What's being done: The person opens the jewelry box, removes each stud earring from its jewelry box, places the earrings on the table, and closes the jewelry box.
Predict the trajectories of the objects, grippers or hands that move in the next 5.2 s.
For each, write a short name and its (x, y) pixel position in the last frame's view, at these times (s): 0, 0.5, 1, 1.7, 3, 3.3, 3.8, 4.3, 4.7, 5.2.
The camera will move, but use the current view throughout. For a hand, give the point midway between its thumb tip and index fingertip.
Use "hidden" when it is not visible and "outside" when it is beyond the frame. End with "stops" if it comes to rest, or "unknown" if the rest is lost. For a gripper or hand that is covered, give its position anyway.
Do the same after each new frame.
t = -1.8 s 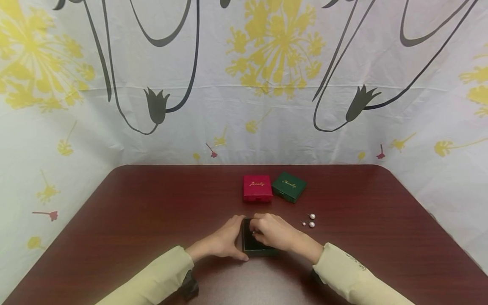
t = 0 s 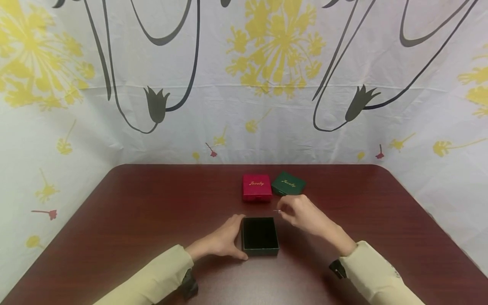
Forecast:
small pearl stud earring: (279, 211) (288, 209) (292, 211) (291, 216) (291, 220) stops
right hand: (283, 213) (292, 210) (297, 211) (298, 217) (300, 221) (299, 221) (296, 219) (293, 201) (293, 193) (295, 191)

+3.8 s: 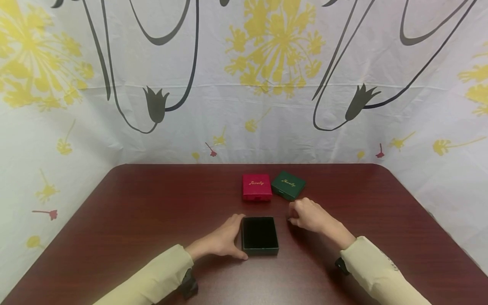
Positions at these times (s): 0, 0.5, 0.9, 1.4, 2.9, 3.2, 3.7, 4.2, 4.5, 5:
green jewelry box lid: (288, 185) (288, 185) (288, 185) (288, 185) (288, 186) (288, 186) (289, 188) (288, 192) (284, 196) (276, 205)
right hand: (296, 219) (293, 201) (293, 193) (294, 190) (297, 192) (299, 192) (301, 191) (299, 195) (294, 199) (286, 209)

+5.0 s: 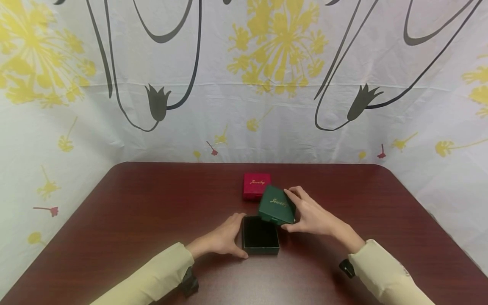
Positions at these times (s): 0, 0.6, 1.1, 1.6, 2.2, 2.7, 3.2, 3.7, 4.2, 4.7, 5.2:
green jewelry box lid: (278, 205) (265, 223) (263, 228) (262, 230) stops
right hand: (287, 209) (275, 226) (272, 230) (272, 232) (272, 232) (271, 232) (270, 233) (256, 233) (256, 233) (259, 234) (273, 234)

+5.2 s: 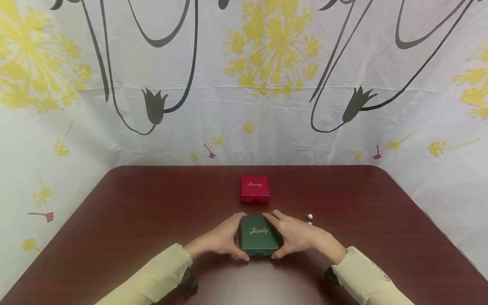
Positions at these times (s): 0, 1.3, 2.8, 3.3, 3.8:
green jewelry box lid: (258, 234) (258, 235) (220, 206) (214, 193) (213, 194)
green jewelry box base: hidden hidden (222, 222) (217, 208) (216, 207)
left hand: (255, 238) (254, 240) (217, 210) (212, 199) (211, 198)
right hand: (271, 235) (271, 237) (235, 206) (228, 196) (229, 199)

